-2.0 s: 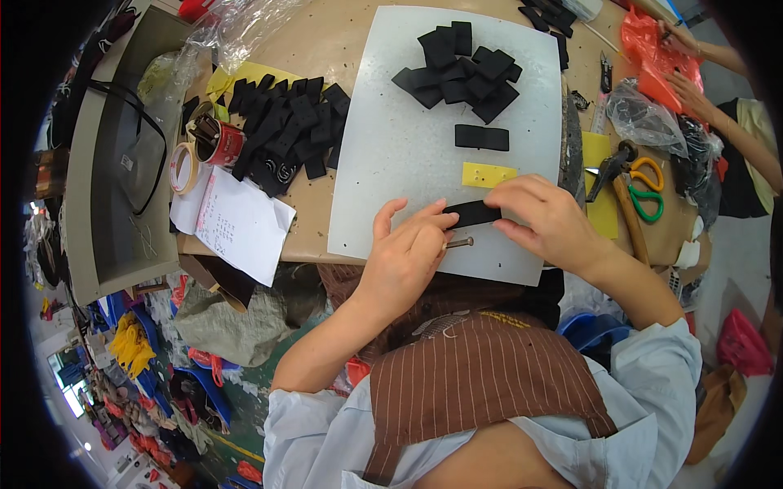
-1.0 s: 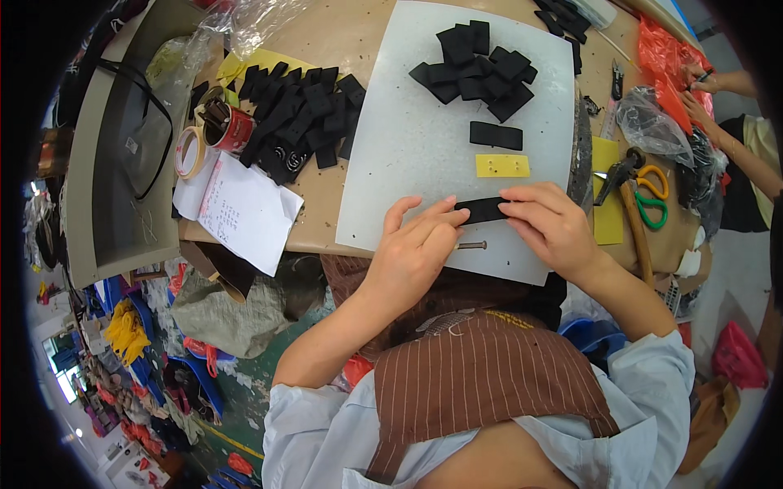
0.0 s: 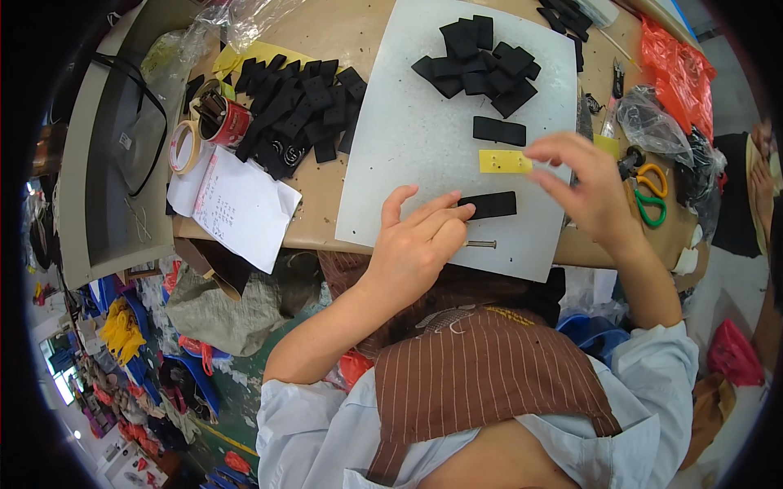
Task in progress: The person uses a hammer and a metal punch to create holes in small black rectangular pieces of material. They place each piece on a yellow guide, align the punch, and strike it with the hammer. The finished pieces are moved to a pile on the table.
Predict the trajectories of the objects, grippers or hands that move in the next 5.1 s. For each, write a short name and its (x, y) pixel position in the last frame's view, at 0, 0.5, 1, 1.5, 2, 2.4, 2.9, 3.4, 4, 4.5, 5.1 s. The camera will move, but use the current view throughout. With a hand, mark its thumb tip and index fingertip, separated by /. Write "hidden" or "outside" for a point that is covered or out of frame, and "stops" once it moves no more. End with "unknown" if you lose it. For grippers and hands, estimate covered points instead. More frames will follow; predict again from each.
yellow guide with holes: (505, 161) (506, 164) (483, 207) (492, 203) (494, 203) (508, 207) (501, 215) stops
metal punch: (480, 243) (478, 244) (449, 192) (466, 194) (463, 199) (488, 174) (503, 174) (523, 182) (517, 177) (496, 175) (488, 158)
wooden-handled hammer: (629, 177) (629, 177) (629, 177) (629, 177) (629, 177) (629, 177) (629, 177) (716, 198) hidden (714, 146) (571, 212)
left hand: (456, 227)/(447, 240) (457, 230)/(444, 242) (465, 231)/(439, 220) (468, 223)/(454, 210) (457, 212)/(458, 195) (492, 187)/(495, 182) (504, 188)/(499, 182) (519, 197)/(512, 187) (515, 198)/(500, 194) (512, 197)/(494, 193) (495, 181)/(482, 179)
right hand: (531, 182)/(528, 154) (507, 164)/(507, 163) (485, 200)/(490, 197) (533, 193)/(530, 177) (517, 218)/(518, 210) (522, 218)/(514, 208) (665, 189)/(664, 190) (726, 190)/(708, 181) unknown

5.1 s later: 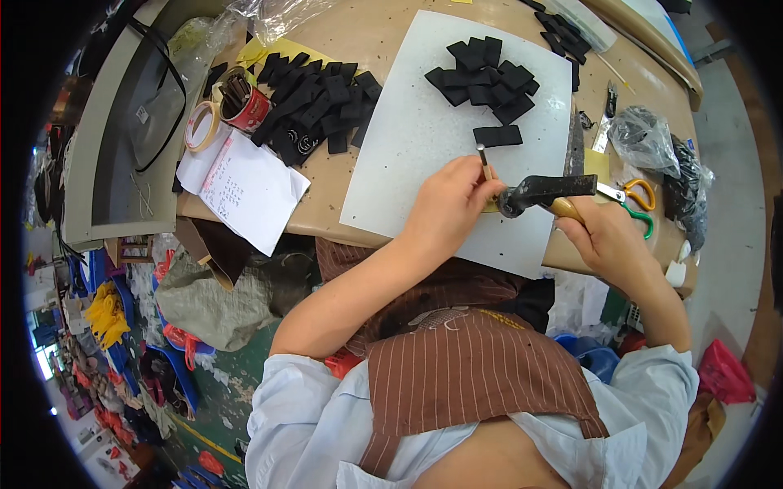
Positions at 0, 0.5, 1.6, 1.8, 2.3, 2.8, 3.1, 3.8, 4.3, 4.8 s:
yellow guide with holes: (491, 205) (491, 205) (491, 205) (491, 205) (502, 162) stops
metal punch: (485, 161) (469, 181) (420, 130) (476, 177) (466, 123) (453, 72) (470, 187) (455, 189) (481, 189) (471, 237)
wooden-handled hammer: (557, 202) (590, 157) (642, 188) (613, 185) stops
black rectangular piece: hidden hidden hidden hidden hidden (466, 103) (492, 206) stops
black rectangular piece: hidden hidden hidden hidden hidden (515, 84) (544, 91) (490, 206) stops
left hand: (490, 183)/(478, 181) (470, 191)/(465, 190) (451, 153)/(452, 164) (478, 208)/(467, 188) (396, 149)/(380, 122) (464, 129)/(445, 108) (470, 227)/(452, 208) (469, 224)/(451, 210) (468, 223)/(460, 208) (453, 232)/(460, 222)
right hand: (560, 223)/(578, 216) (610, 186)/(612, 173) (640, 203)/(644, 199) (595, 203)/(603, 182) (522, 179)/(522, 167) (535, 100)/(522, 83) (556, 119)/(553, 93) (512, 224)/(504, 187) (521, 222)/(517, 174) (521, 221)/(514, 209)

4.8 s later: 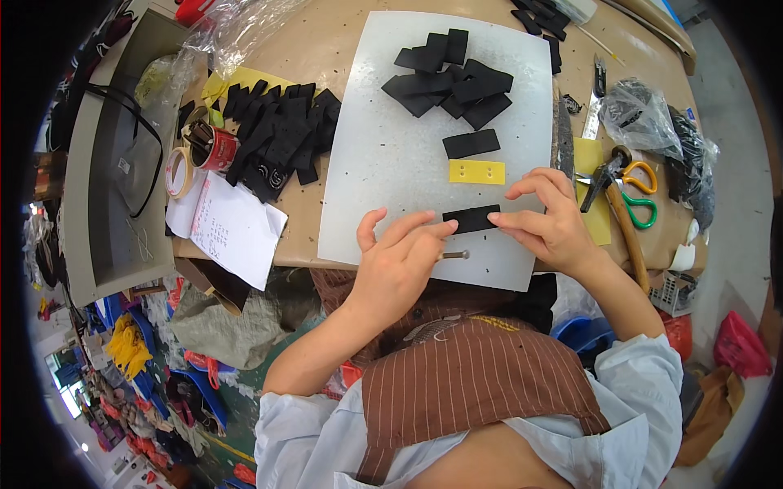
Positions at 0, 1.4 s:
right hand: (509, 228)/(498, 217) (477, 188)/(481, 184)

